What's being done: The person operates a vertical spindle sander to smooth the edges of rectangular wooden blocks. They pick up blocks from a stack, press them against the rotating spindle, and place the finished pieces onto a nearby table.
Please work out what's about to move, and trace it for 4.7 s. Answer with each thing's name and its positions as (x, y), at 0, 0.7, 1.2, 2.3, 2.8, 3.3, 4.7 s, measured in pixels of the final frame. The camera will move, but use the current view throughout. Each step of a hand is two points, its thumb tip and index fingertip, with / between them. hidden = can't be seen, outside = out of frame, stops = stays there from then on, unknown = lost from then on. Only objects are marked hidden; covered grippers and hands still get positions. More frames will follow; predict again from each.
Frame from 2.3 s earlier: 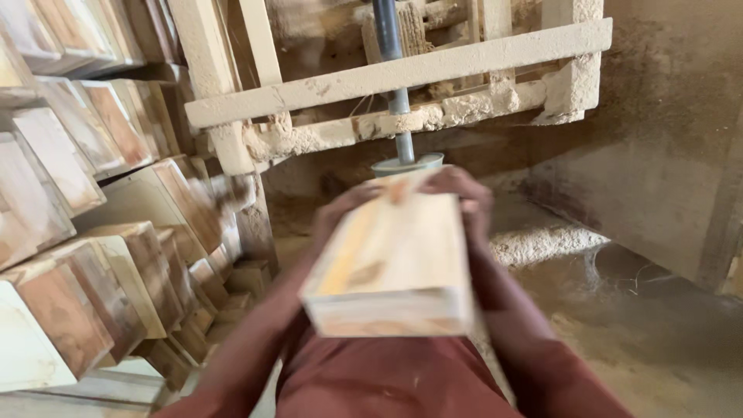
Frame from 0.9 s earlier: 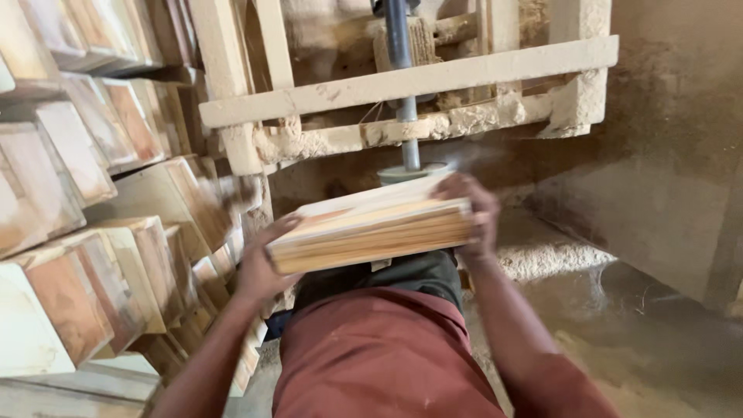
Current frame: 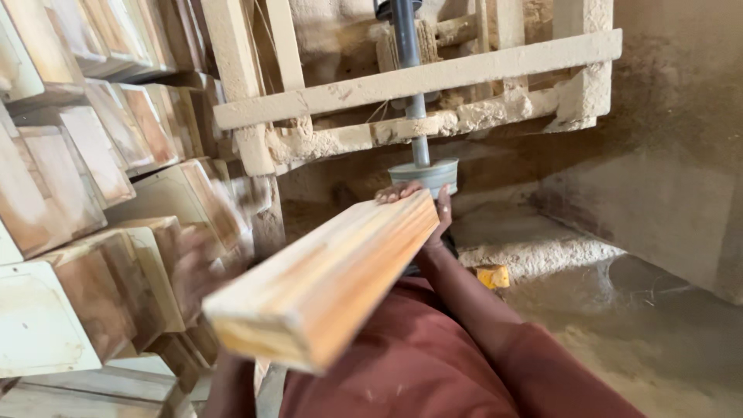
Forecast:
narrow wooden box with cream top: (325, 276) (384, 257) (415, 249) outside outside outside outside
left hand: (257, 298)/(233, 258) (355, 221)/(367, 203) (376, 208)/(389, 198) (451, 169)/(448, 139) (535, 166)/(537, 136) (489, 182)/(489, 151) (275, 308)/(267, 303)
right hand: (445, 188)/(405, 198) (463, 207)/(419, 197) (498, 193)/(458, 184) (716, 222)/(708, 218) outside outside (392, 169)/(385, 167)

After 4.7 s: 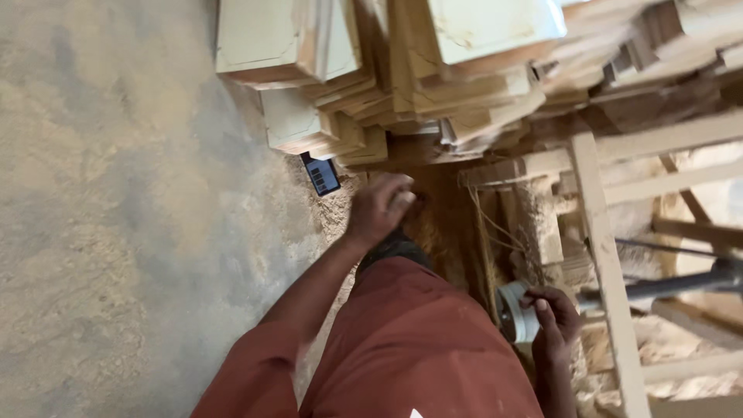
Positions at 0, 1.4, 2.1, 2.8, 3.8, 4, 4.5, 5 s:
wide wooden box with cream top: (269, 37) (266, 39) outside outside (483, 317) outside (537, 334) (521, 284)
left hand: (408, 194)/(406, 184) (283, 92)/(290, 96) (337, 84)/(289, 44) (524, 358)/(577, 336) (440, 246)/(465, 243) (484, 296)/(489, 301) (475, 246)/(485, 251) (468, 193)/(473, 199)
right hand: (541, 300)/(535, 290) (499, 278)/(495, 269) (495, 276)/(492, 270) outside (478, 377)/(464, 359) outside outside/(515, 386) (545, 386)/(524, 342)

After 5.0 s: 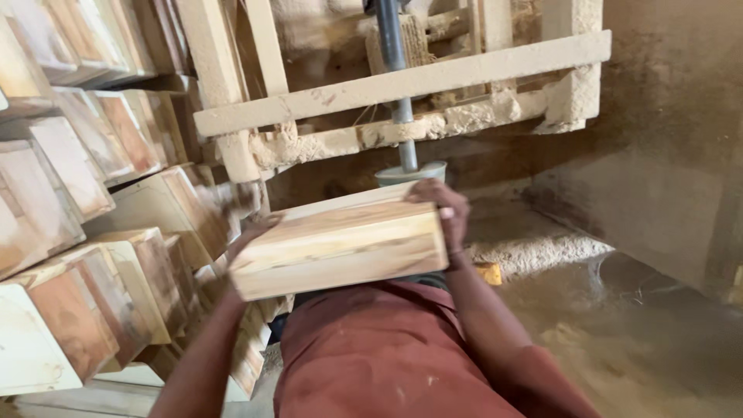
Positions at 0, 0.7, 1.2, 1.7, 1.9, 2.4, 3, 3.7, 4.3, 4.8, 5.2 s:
wide wooden box with cream top: (339, 242) (366, 241) (466, 187) (500, 235) (505, 247) (492, 267) (437, 230) (453, 226) (457, 226) (354, 310) (470, 258)
left hand: (273, 230)/(283, 217) (297, 257)/(295, 235) (323, 346)/(247, 292) (404, 273)/(400, 207) (427, 240)/(420, 200) (422, 238)/(419, 205) (337, 268)/(295, 217) (370, 239)/(370, 207) (365, 226)/(369, 198) (310, 288)/(301, 246) (400, 244)/(394, 221)
right hand: (464, 210)/(428, 198) (467, 192)/(445, 184) (468, 122)/(454, 128) (578, 131)/(545, 121) (530, 176)/(505, 162) (526, 214)/(504, 194) (416, 173)/(390, 174) (575, 200)/(555, 173) (587, 213)/(570, 181) (421, 191)/(382, 185) (544, 223)/(512, 184)

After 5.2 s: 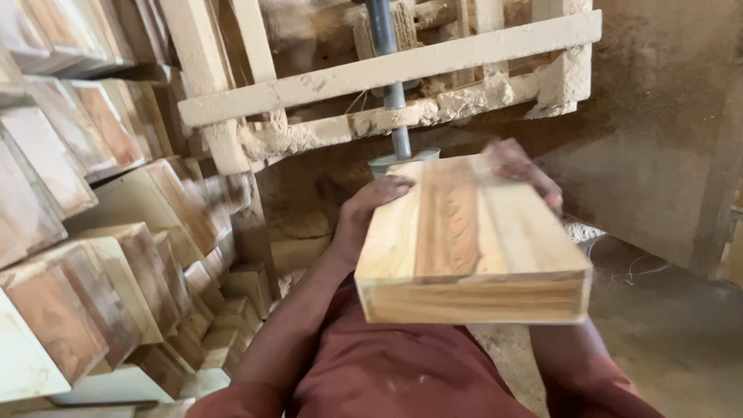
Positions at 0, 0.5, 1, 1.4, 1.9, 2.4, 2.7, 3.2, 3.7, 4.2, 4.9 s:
wide wooden box with cream top: (470, 238) (452, 244) (423, 246) (357, 148) (561, 83) outside outside outside outside outside hidden
left hand: (397, 229)/(391, 205) (408, 232)/(407, 197) (366, 223)/(373, 205) (334, 130)/(326, 116) (372, 95)/(354, 67) (448, 145)/(453, 109) (488, 166)/(496, 132) (458, 186)/(465, 154) (484, 191)/(484, 160) (431, 176)/(434, 151) (422, 215)/(417, 192)
right hand: (546, 197)/(510, 160) (535, 203)/(492, 179) (523, 188)/(471, 181) (369, 162)/(346, 159) (601, 111)/(611, 100) outside outside outside outside outside outside/(741, 32)

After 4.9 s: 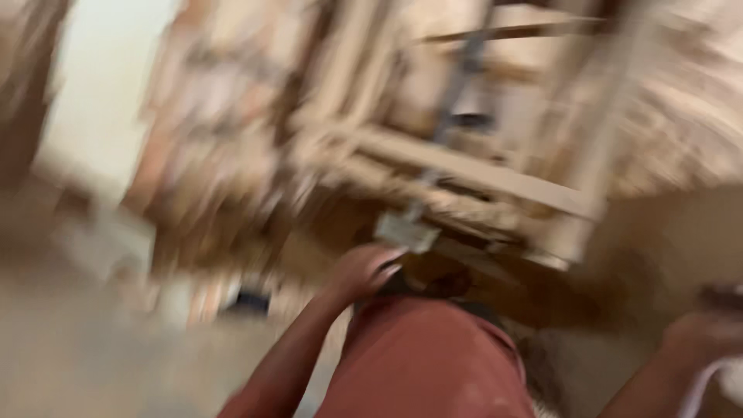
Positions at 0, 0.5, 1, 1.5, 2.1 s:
left hand: (393, 270)/(400, 253) (286, 270)/(277, 263) (110, 304)/(159, 293) (105, 302)/(142, 285) (135, 327)/(152, 301)
right hand: outside/(727, 287) (470, 229)/(459, 239) (376, 197)/(372, 200) (388, 206)/(384, 205) (373, 216)/(372, 216)

